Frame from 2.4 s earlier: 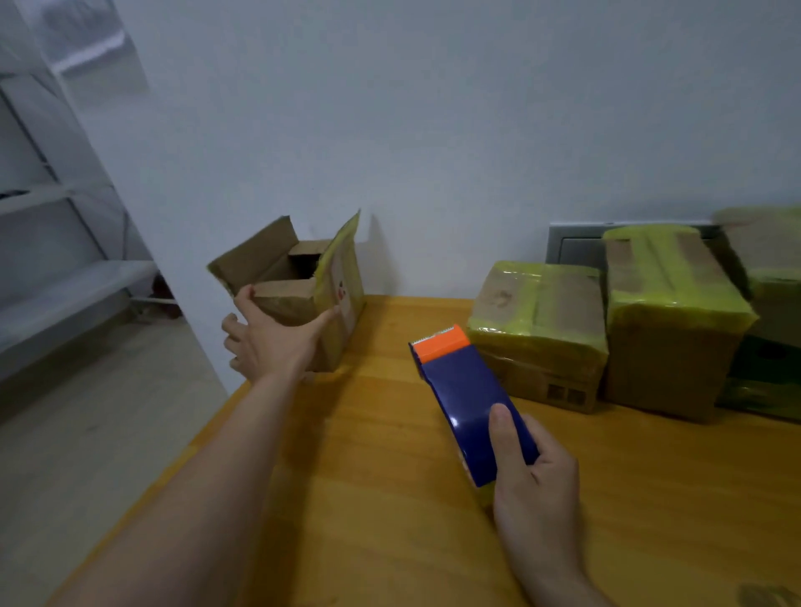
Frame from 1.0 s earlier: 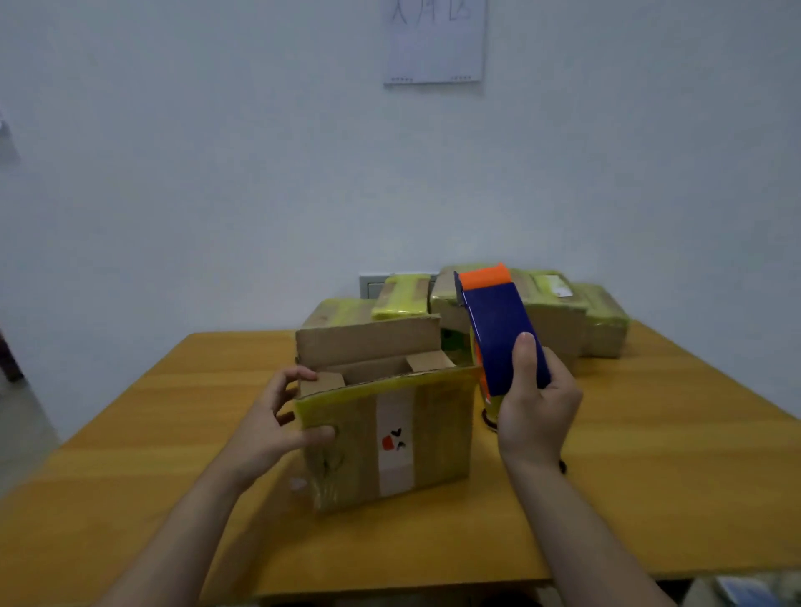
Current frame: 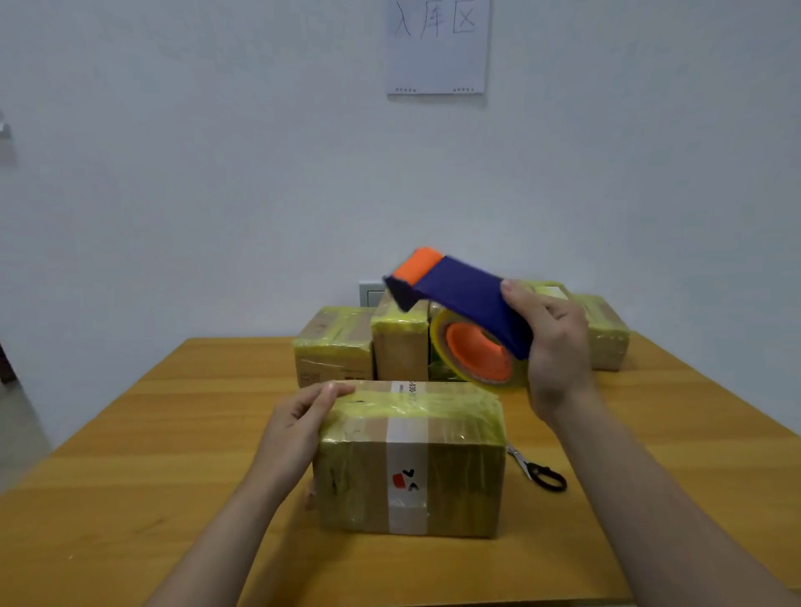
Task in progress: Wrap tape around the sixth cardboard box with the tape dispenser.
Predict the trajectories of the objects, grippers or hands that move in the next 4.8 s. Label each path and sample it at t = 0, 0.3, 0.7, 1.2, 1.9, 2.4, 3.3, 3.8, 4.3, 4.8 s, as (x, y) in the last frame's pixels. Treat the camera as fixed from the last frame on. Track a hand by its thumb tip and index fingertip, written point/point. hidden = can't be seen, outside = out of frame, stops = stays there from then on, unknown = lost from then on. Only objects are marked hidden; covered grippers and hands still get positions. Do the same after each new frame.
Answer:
cardboard box with yellow tape and white label strip: (411, 458) (409, 460) (409, 462) (409, 462) (409, 462) (409, 462) (409, 462) (409, 463) (383, 464) (383, 465)
blue and orange tape dispenser: (466, 310) (438, 359) (436, 363) (432, 365) (428, 365) (429, 361) (422, 372) (419, 369) (404, 368) (461, 370)
left hand: (334, 382)/(356, 382) (340, 395)/(357, 384) (352, 356)/(357, 364) (351, 386)/(358, 376) (345, 386)/(342, 368) (337, 393)/(325, 372) (330, 388)/(338, 365) (363, 474)/(365, 382) (320, 477)/(341, 388) (355, 474)/(354, 360)
right hand: (508, 280)/(490, 322) (452, 316)/(447, 354) (448, 316)/(445, 355) (432, 322)/(427, 352) (423, 321)/(421, 343) (414, 311)/(432, 342) (393, 326)/(424, 346) (403, 325)/(416, 345) (397, 318)/(402, 348) (444, 316)/(449, 345)

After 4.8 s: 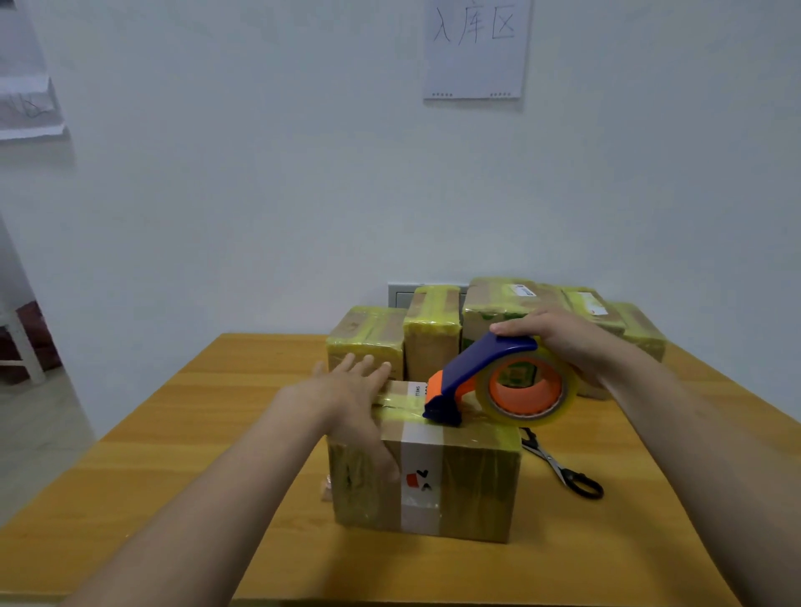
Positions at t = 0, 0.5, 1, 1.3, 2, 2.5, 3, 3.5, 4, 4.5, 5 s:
cardboard box with yellow tape and white label strip: (425, 463) (409, 462) (381, 459) stops
blue and orange tape dispenser: (503, 373) (487, 374) (463, 373) (500, 378) (526, 380) (528, 390) (557, 402) (560, 419) (560, 425) (559, 421) (548, 418)
left hand: (397, 470)/(391, 359) (430, 464)/(415, 371) (399, 463)/(390, 373) (405, 468)/(392, 370) (453, 464)/(434, 367) (483, 470)/(460, 373) (481, 473)/(462, 369) (491, 475)/(478, 370) (493, 474)/(513, 376) (497, 475)/(507, 379) (495, 478)/(497, 398)
right hand: (487, 319)/(491, 347) (477, 321)/(477, 342) (458, 320)/(461, 347) (492, 324)/(489, 352) (522, 328)/(521, 360) (529, 343)/(526, 373) (548, 357)/(550, 386) (569, 385)/(572, 417) (564, 384)/(573, 418) (548, 372)/(554, 401) (510, 378)/(540, 402)

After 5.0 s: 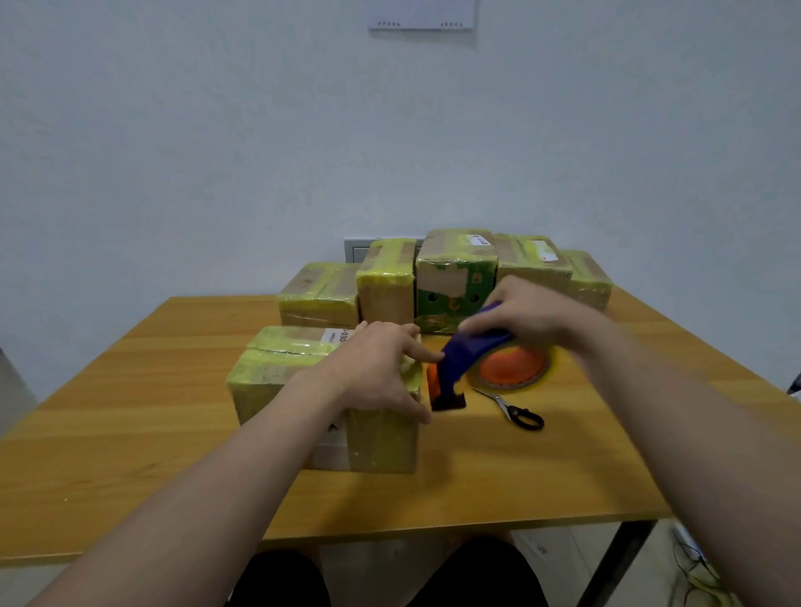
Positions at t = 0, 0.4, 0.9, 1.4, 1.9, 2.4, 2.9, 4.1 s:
blue and orange tape dispenser: (488, 355) (483, 342) (480, 314) (461, 292) (400, 260) (393, 278) (397, 278) (390, 284)
left hand: (437, 415)/(442, 341) (452, 357)/(425, 310) (425, 344)/(402, 332) (409, 314)/(386, 323) (360, 329)/(355, 310) (390, 388)/(384, 333) (388, 391)/(354, 335) (278, 332)/(265, 370)
right hand: (451, 320)/(481, 342) (451, 307)/(490, 330) (487, 272)/(504, 316) (487, 259)/(469, 293) (432, 237)/(406, 257) (409, 258)/(396, 273) (416, 263)/(402, 273) (415, 265)/(403, 272)

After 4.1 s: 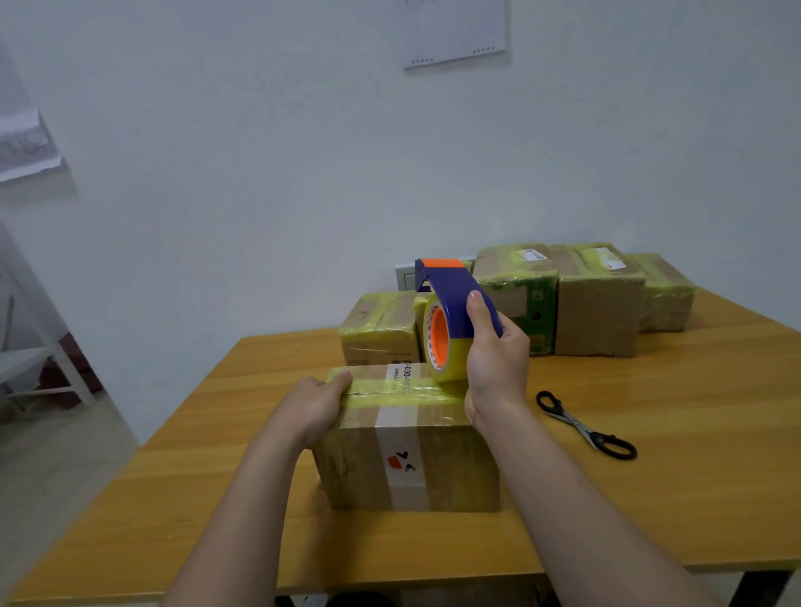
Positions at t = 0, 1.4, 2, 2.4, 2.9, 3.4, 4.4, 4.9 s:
cardboard box with yellow tape and white label strip: (404, 438) (418, 430) (466, 401) stops
blue and orange tape dispenser: (453, 314) (485, 284) (520, 296) (544, 308) (524, 320) (515, 326) (524, 348) (578, 362)
left hand: (345, 368)/(336, 406) (528, 442)/(452, 379) (439, 415)/(453, 355) (450, 296)/(450, 310) (437, 330)/(453, 334) (443, 351)/(453, 344) (434, 361)/(435, 363) (421, 381)/(415, 382)
right hand: (478, 293)/(464, 300) (517, 260)/(494, 270) (546, 256)/(532, 280) (561, 275)/(572, 305) (544, 292)/(550, 317) (542, 300)/(541, 329) (538, 316)/(530, 341) (577, 323)/(578, 350)

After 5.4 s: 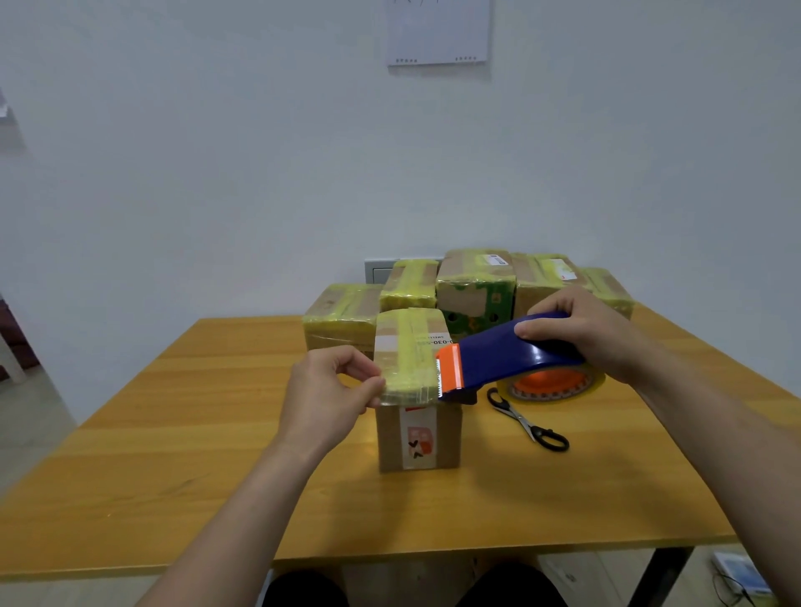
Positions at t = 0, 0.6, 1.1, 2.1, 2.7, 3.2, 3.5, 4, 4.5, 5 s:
cardboard box with yellow tape and white label strip: (417, 390) (417, 390) (416, 390) (417, 391) (417, 392) (417, 392) (414, 397) (417, 407) (419, 421) (417, 422)
blue and orange tape dispenser: (519, 357) (513, 360) (507, 364) (552, 370) (548, 411) (555, 373) (529, 324) (465, 296) (436, 288) (435, 299)
left hand: (382, 377)/(379, 375) (387, 383)/(360, 352) (420, 342)/(412, 323) (456, 361)/(416, 327) (460, 368)/(414, 333) (466, 359)/(410, 335) (459, 374)/(427, 343) (441, 397)/(424, 338) (446, 358)/(405, 338) (467, 385)/(414, 332)
right hand: (516, 326)/(511, 342) (504, 331)/(509, 351) (500, 331)/(503, 353) (552, 337)/(559, 365) (517, 392)/(538, 394) (534, 340)/(551, 367) (541, 282)/(536, 311) (492, 257)/(481, 283) (464, 264)/(447, 291) (467, 274)/(449, 301)

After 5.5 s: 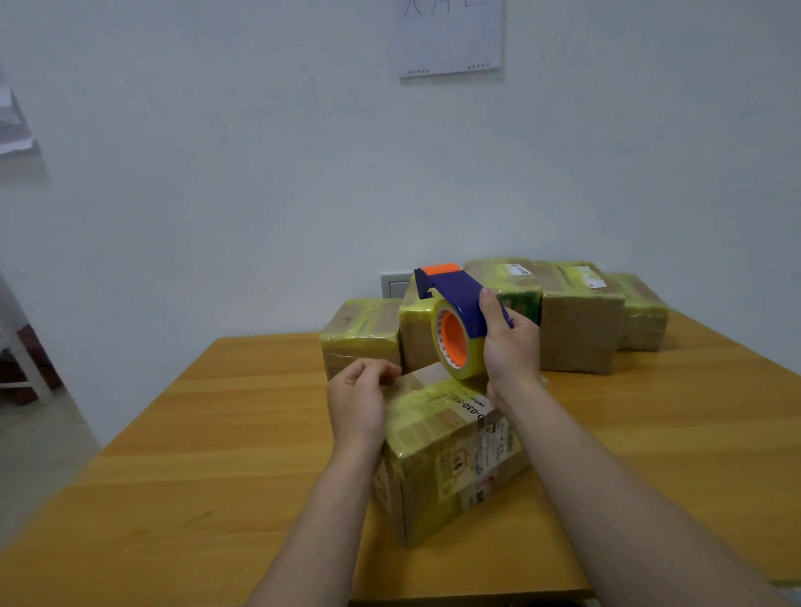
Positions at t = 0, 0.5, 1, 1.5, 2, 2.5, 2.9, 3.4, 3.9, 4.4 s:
cardboard box with yellow tape and white label strip: (451, 451) (451, 451) (449, 451) (450, 449) (449, 449) (446, 450) (441, 450) (399, 421) (392, 414) (376, 420)
blue and orange tape dispenser: (459, 315) (459, 317) (457, 317) (455, 318) (454, 319) (455, 319) (455, 320) (482, 309) (512, 323) (507, 328)
left hand: (386, 368)/(400, 373) (382, 374)/(403, 392) (414, 391)/(415, 364) (390, 379)/(388, 368) (377, 397)/(391, 401) (405, 421)/(398, 397) (438, 444)/(394, 398) (351, 421)/(366, 370) (409, 399)/(445, 366) (481, 428)/(439, 380)
right hand: (486, 290)/(466, 310) (491, 290)/(470, 309) (489, 290)/(469, 310) (484, 291)/(464, 308) (483, 292)/(464, 310) (484, 292)/(464, 311) (485, 292)/(465, 310) (517, 277)/(494, 289) (543, 289)/(520, 304) (533, 289)/(515, 306)

